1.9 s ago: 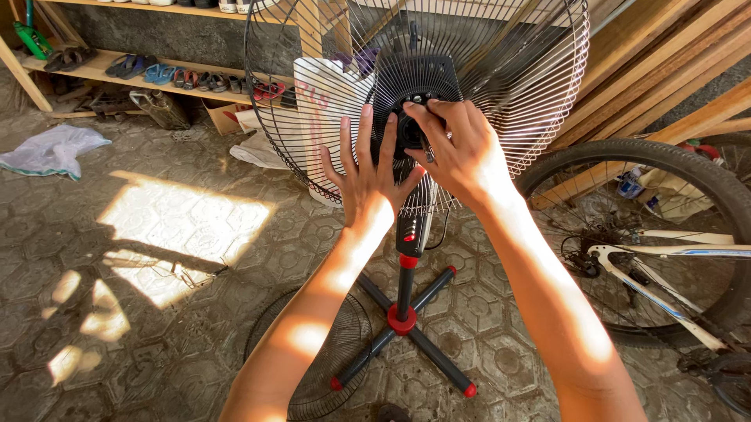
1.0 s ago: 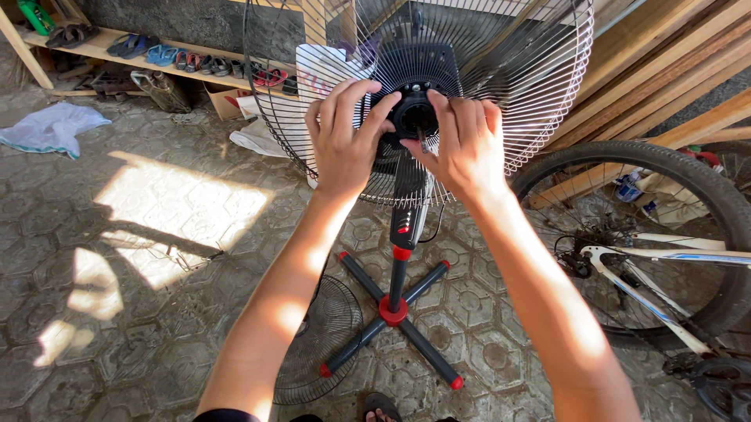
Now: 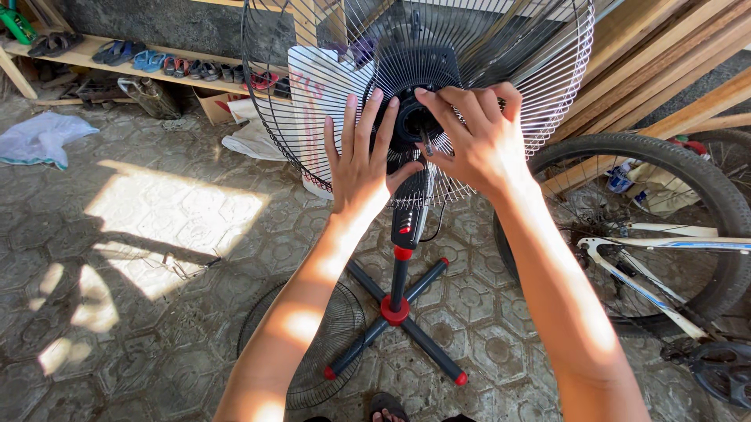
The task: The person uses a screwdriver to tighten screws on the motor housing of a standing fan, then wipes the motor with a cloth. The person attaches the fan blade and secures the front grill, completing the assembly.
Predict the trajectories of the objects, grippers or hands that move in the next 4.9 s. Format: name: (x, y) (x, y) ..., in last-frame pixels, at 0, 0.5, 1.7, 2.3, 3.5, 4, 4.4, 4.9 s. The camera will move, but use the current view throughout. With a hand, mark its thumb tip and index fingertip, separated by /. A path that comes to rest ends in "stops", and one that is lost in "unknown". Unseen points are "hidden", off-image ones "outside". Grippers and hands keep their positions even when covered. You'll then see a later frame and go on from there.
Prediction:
left hand: (422, 167)/(393, 104) (407, 146)/(398, 108) (418, 148)/(399, 100) (417, 146)/(396, 102) (412, 148)/(394, 108) (415, 147)/(394, 104) (413, 145)/(393, 103) (401, 142)/(392, 104)
right hand: (421, 142)/(432, 91) (417, 146)/(439, 96) (543, 101)/(572, 86) (539, 136)/(546, 124) (558, 106)/(571, 85) (544, 129)/(556, 110) (551, 120)/(565, 98) (418, 147)/(405, 98)

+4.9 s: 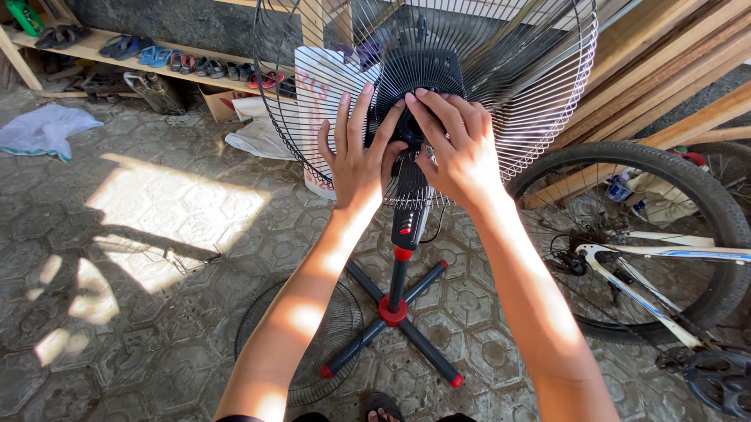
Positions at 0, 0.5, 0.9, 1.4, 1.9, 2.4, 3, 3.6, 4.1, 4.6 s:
black plastic locking nut: (420, 120) (415, 122) (419, 121) (423, 122) (422, 119) (433, 127) (429, 126) stops
left hand: (406, 142)/(398, 104) (386, 140)/(387, 104) (389, 144)/(393, 108) (394, 146)/(397, 109) (397, 146)/(395, 104) (435, 151)/(421, 107) (415, 145)/(415, 105) (392, 148)/(408, 105) (402, 154)/(412, 108) (408, 152)/(411, 108)
right hand: (422, 147)/(412, 98) (391, 133)/(435, 96) (409, 141)/(423, 91) (415, 147)/(439, 93) (394, 131)/(447, 108) (459, 159)/(450, 102) (430, 155)/(438, 97) (411, 144)/(450, 101) (416, 135)/(441, 93) (418, 141)/(436, 88)

